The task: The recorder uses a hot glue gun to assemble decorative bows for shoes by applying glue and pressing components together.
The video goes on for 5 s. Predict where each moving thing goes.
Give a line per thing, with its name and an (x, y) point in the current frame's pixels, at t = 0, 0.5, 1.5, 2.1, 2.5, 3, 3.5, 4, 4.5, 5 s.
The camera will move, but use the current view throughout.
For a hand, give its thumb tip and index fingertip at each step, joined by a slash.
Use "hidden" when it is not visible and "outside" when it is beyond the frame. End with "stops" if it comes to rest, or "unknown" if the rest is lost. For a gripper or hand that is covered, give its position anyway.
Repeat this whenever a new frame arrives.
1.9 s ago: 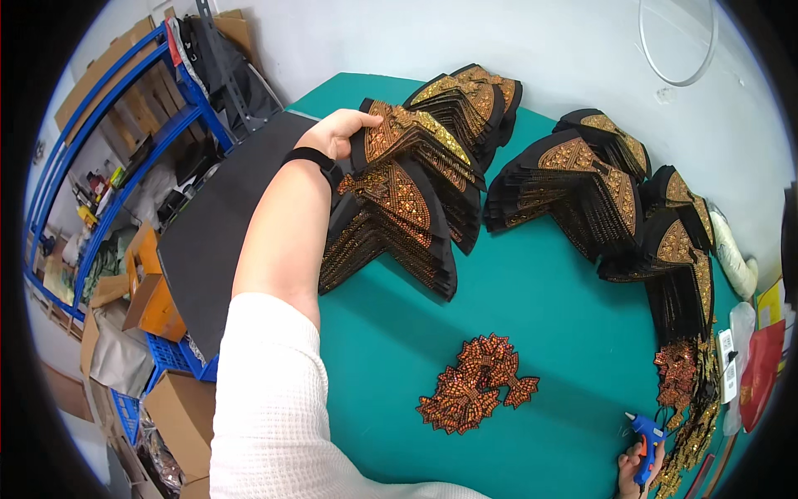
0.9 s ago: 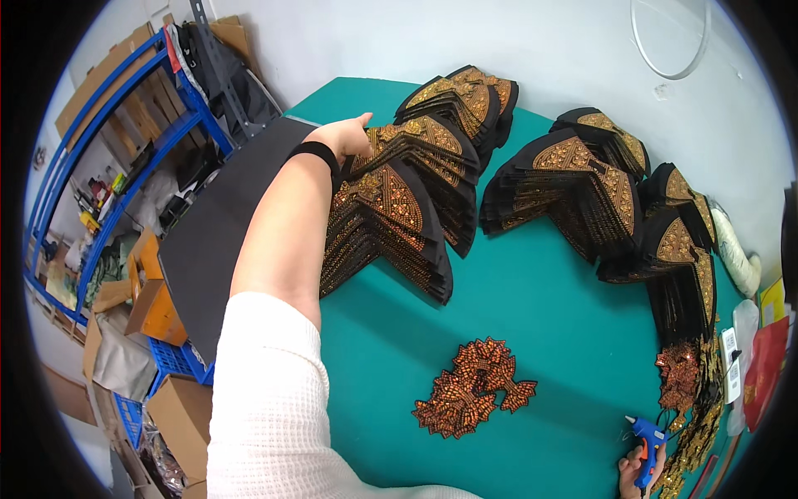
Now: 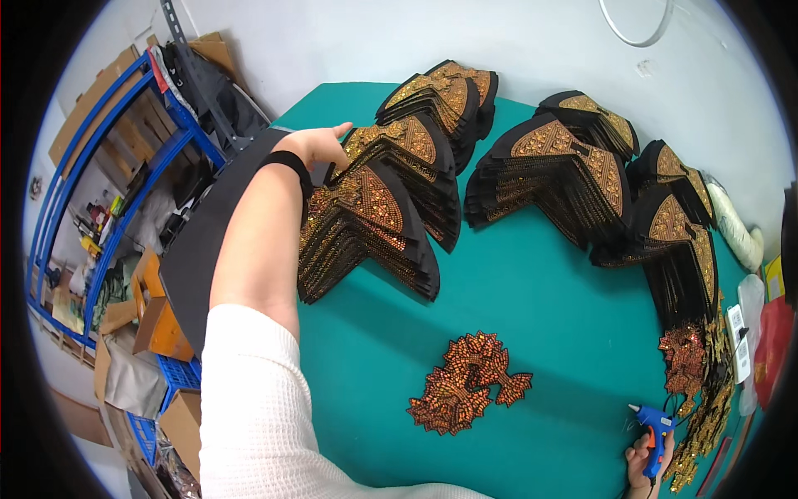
left hand: (346, 168)/(349, 123) (415, 191)/(474, 154) (392, 130)/(411, 94) (301, 211)/(285, 209) (300, 207)/(285, 198) (363, 156)/(369, 107) (367, 158)/(393, 120) (375, 156)/(393, 117) (364, 151)/(385, 105) (356, 228)/(381, 165)

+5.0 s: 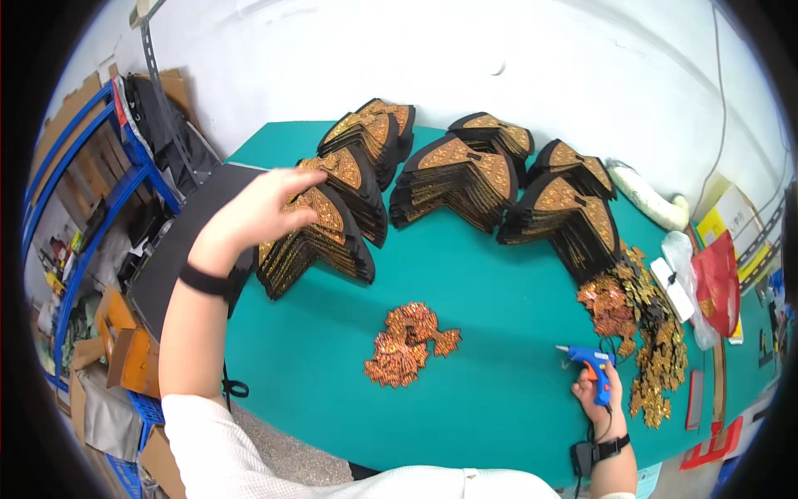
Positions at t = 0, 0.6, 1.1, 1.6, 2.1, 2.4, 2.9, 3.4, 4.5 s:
blue hot glue gun: (596, 368) (611, 372) (625, 392) (665, 410) (662, 409) (655, 412) (655, 411) (654, 412) (653, 402)
small handful of gold sequined bow pieces: hidden hidden hidden (611, 278) (611, 278) (611, 278) (619, 282) (621, 281) (638, 327)
left hand: (310, 219)/(325, 177) (360, 449)/(358, 408) (425, 365)/(434, 326) (439, 353)/(442, 328) (613, 316)/(634, 281) (615, 317)/(626, 279) (616, 307)/(622, 280) (614, 293)/(627, 275) (585, 319)/(620, 302)
right hand: (612, 361)/(592, 361) (628, 365)/(609, 367) (640, 386)/(622, 386) (676, 410)/(666, 403) (674, 411)/(665, 406) (666, 415)/(656, 408) (665, 416)/(654, 408) (664, 417)/(652, 409) (665, 409)/(656, 399)

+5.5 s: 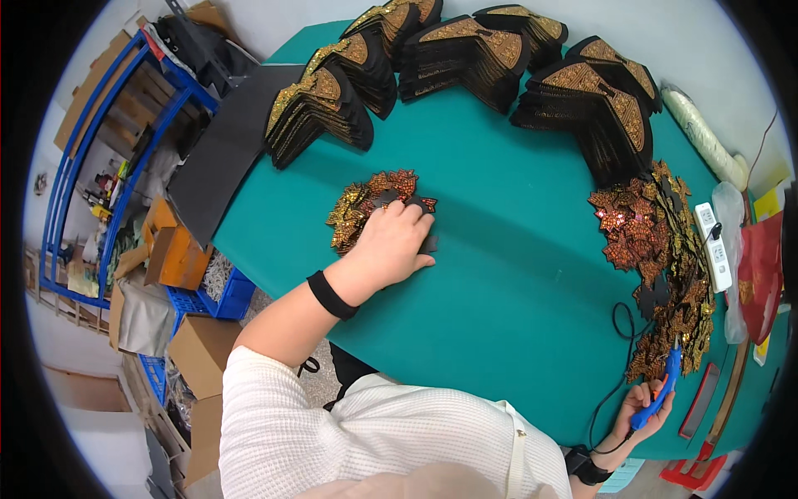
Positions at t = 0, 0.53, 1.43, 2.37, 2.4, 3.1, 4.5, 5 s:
small black-backed sequined bow piece: (425, 240) (410, 228) (420, 213) (437, 226) (437, 226) (437, 226) hidden hidden
left hand: (426, 263)/(429, 216) (421, 253)/(429, 237) (411, 218)/(415, 200) (387, 175)/(383, 179) (382, 173)/(379, 176) (364, 189)/(364, 180) (356, 234)/(375, 213) (581, 268)/(593, 260)
right hand: (673, 393)/(669, 374) (673, 394)/(668, 374) (673, 394)/(669, 375) (673, 394)/(669, 374) (673, 394)/(669, 374) (673, 393)/(669, 373) (676, 400)/(672, 378) (667, 406)/(659, 390)

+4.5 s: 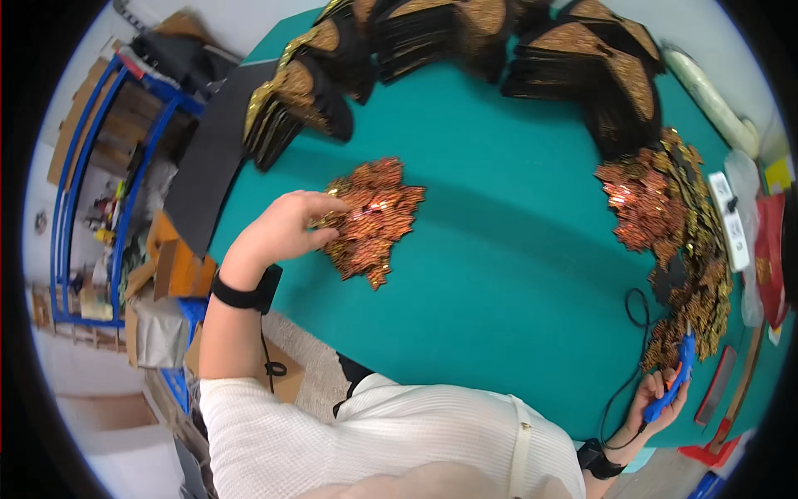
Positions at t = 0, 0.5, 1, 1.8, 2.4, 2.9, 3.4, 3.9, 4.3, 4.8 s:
blue hot glue gun: (681, 378) (669, 378) (672, 386) (682, 381) (665, 368) (666, 374) stops
small black-backed sequined bow piece: (668, 279) (668, 279) (671, 273) (351, 160) hidden hidden hidden hidden hidden hidden
large bunch of copper sequined bow pieces: (641, 202) (641, 202) (641, 202) (641, 202) (641, 202) (625, 200) (629, 204) (638, 206) (635, 204) (637, 212)
left hand: (330, 241)/(347, 215) (579, 251)/(591, 241) (649, 278)/(672, 251) (334, 165)/(338, 155) (439, 236)/(445, 198) (610, 182)/(566, 153) (619, 183)/(581, 165) (634, 180)/(600, 176) (631, 183)/(607, 182) (641, 195)/(594, 165)
right hand: (688, 381)/(683, 358) (678, 388)/(670, 373) (678, 396)/(665, 379) (686, 388)/(684, 366) (674, 378)/(666, 360) (675, 386)/(662, 375) (674, 391)/(660, 381) (672, 389)/(661, 379) stops

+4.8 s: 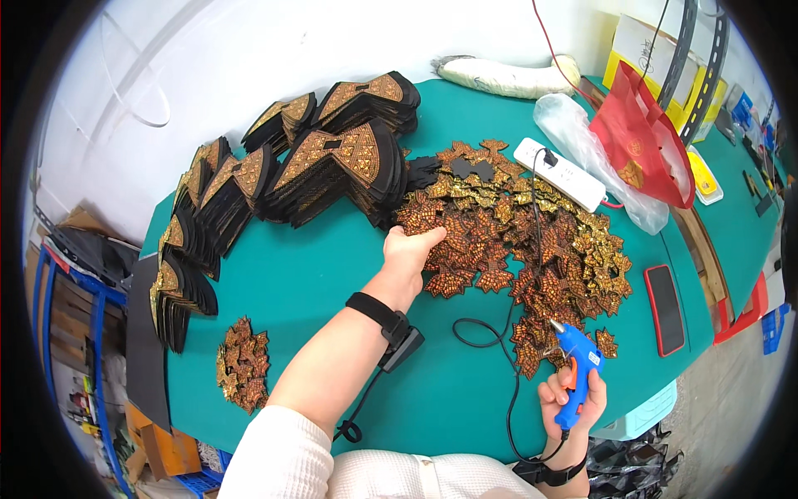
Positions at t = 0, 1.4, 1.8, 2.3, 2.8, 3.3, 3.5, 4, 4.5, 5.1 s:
blue hot glue gun: (581, 363) (588, 354) (591, 354) (594, 342) (575, 358) (513, 345) (500, 344) (491, 349) (511, 358) (504, 353)
large bunch of copper sequined bow pieces: (454, 245) (473, 246) (440, 254) (216, 382) (233, 380) (210, 382) (210, 382) (249, 373) stops
left hand: (444, 230)/(402, 229) (461, 231)/(446, 228) (422, 237)/(412, 218) (219, 375)/(225, 346) (237, 383)/(238, 340) (228, 402)/(206, 352) (274, 395)/(269, 346) (281, 388)/(280, 357) (230, 392)/(216, 360) (254, 435)/(248, 442)
right hand: (599, 369)/(575, 367) (604, 363)/(582, 350) (605, 359)/(586, 343) (606, 344)/(588, 332) (595, 361)/(572, 350) (538, 349)/(507, 341) (524, 349)/(492, 342) (516, 347)/(490, 343) (527, 354)/(504, 352) (512, 345)/(491, 342)

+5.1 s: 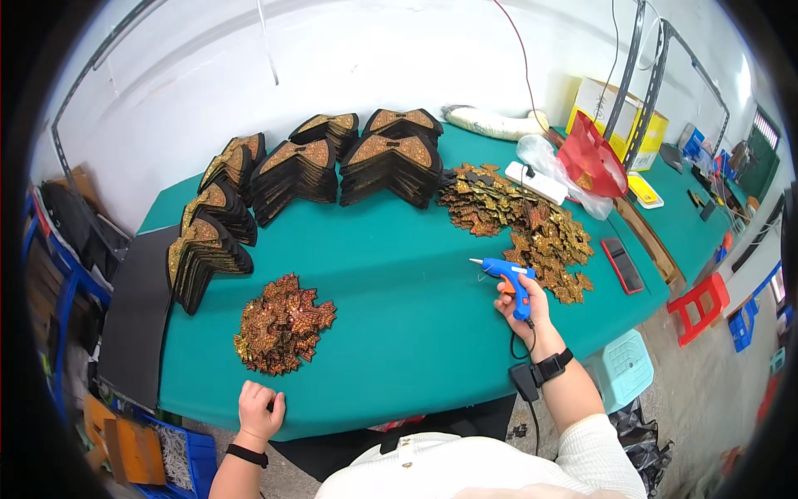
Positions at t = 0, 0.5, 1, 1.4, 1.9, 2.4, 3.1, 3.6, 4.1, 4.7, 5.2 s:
blue hot glue gun: (516, 282) (514, 282) (513, 280) (520, 288) (516, 298) (522, 220) (455, 171) (449, 168) (471, 168) (545, 215) (544, 220)
left hand: (279, 396)/(272, 403) (278, 399)/(271, 405) (285, 407)/(274, 410) (289, 421)/(274, 418) (290, 427)/(278, 420) (390, 210)/(383, 229) (401, 171)/(403, 186) (405, 181)/(405, 193) (307, 168)/(308, 192) (324, 164)/(316, 196) (311, 161)/(318, 175)
right hand: (522, 274)/(506, 276) (521, 273)/(505, 276) (524, 274)/(508, 277) (534, 282)/(515, 289) (528, 294)/(510, 300) (535, 217)/(510, 210) (463, 164)/(450, 170) (458, 162)/(446, 171) (481, 165)/(468, 168) (552, 210)/(538, 211) (552, 219)/(538, 218)

